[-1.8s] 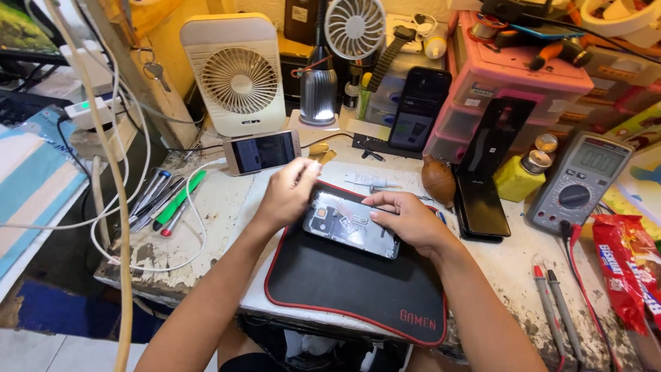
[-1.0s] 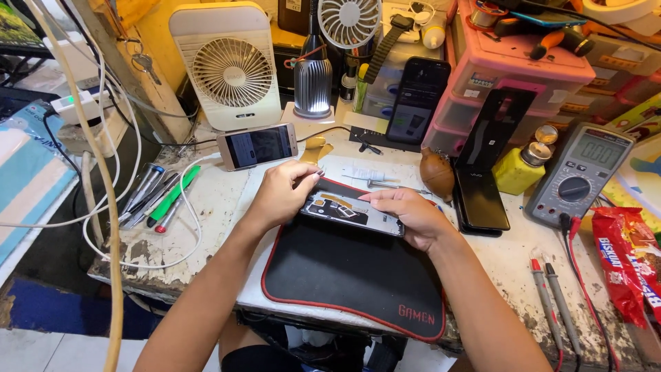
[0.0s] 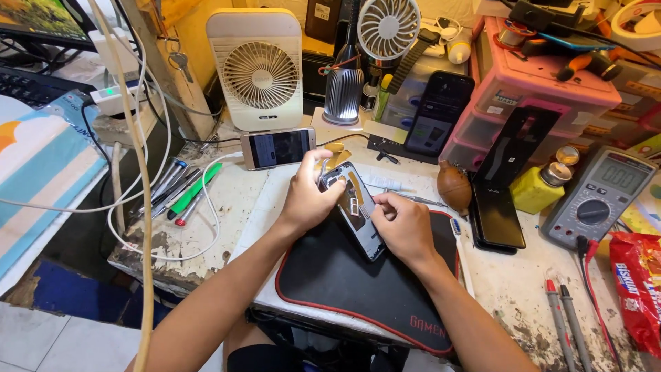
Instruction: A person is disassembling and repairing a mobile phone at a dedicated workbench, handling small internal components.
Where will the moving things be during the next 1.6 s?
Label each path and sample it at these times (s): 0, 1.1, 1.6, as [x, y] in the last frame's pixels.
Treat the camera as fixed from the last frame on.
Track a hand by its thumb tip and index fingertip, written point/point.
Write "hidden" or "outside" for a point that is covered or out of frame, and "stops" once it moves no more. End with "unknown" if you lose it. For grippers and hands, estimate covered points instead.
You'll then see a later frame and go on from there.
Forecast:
left hand: [343, 182]/[330, 154] [350, 189]/[351, 165] [340, 182]/[337, 163]
right hand: [379, 209]/[373, 202] [380, 196]/[383, 203] [382, 210]/[385, 198]

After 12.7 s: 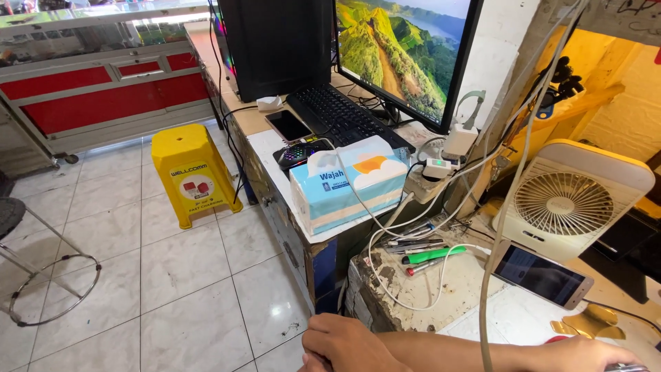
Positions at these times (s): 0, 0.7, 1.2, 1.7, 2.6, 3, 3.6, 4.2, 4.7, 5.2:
opened smartphone chassis: [628, 369] outside outside outside outside outside outside outside outside outside
small thin metal scraping tool: hidden outside [617, 366] [621, 353] [578, 299] [592, 310] [608, 351] outside outside hidden
left hand: outside/[644, 364] outside outside outside/[660, 369] [602, 323]/[602, 317] [617, 331]/[619, 330] outside outside outside outside

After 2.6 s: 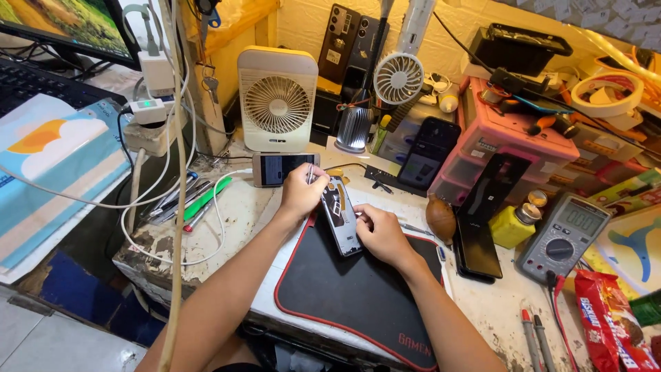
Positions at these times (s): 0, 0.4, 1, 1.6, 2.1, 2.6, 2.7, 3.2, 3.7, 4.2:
opened smartphone chassis: [340, 215] [344, 218] [368, 220] [384, 265] stops
small thin metal scraping tool: [311, 174] [320, 177] [331, 197] [356, 240] [379, 244] hidden hidden hidden [356, 272] [351, 278]
left hand: [327, 181]/[327, 178] [335, 181]/[336, 180] [347, 203]/[339, 211] [347, 237]/[356, 242] [374, 246]/[371, 249] [374, 250]/[374, 253] [373, 250]/[374, 253] [364, 256]/[366, 261] [350, 271]/[350, 278] [346, 279]/[347, 285]
right hand: [361, 224]/[351, 213] [346, 226]/[350, 217] [395, 236]/[378, 225] [422, 252]/[391, 251] [420, 251]/[393, 254] [419, 248]/[392, 252] [419, 248]/[391, 252] [419, 254]/[389, 255] stops

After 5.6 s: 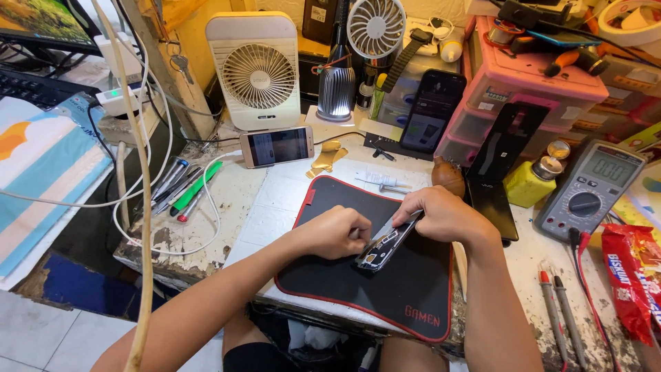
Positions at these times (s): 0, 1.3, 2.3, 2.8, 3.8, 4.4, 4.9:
small thin metal scraping tool: [365, 240] [357, 256] [357, 255] hidden hidden [371, 241] [361, 251]
left hand: [359, 243]/[364, 246] [349, 257]/[354, 262] [351, 256]/[356, 260] [386, 221]/[387, 222] [388, 218]/[391, 219] [365, 241]/[367, 244] [355, 252]/[359, 256]

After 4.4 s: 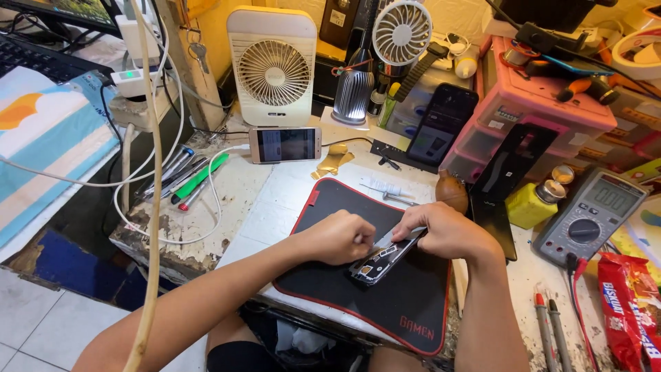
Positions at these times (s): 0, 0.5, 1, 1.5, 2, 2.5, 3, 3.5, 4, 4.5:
opened smartphone chassis: [386, 255] [388, 254] [385, 257] [387, 254] [386, 255] [385, 255] [376, 200] [398, 155] [362, 174] [350, 173]
small thin metal scraping tool: [372, 247] [361, 256] [395, 225] [353, 262] [382, 234] [363, 200] hidden hidden hidden hidden
left hand: [366, 246]/[367, 250] [355, 257]/[358, 261] [387, 229]/[388, 231] [347, 261]/[349, 268] [375, 236]/[379, 241] [359, 201]/[361, 203] [349, 174]/[353, 170] [370, 208]/[374, 175] [356, 161]/[371, 166] [348, 145]/[375, 166]
right hand: [423, 243]/[389, 243] [424, 243]/[389, 243] [425, 241]/[389, 242] [427, 242]/[389, 241] [427, 242]/[388, 242] [416, 243]/[389, 241] [405, 196]/[390, 194] [422, 176]/[416, 164] [380, 192]/[376, 188] [443, 229]/[457, 241]

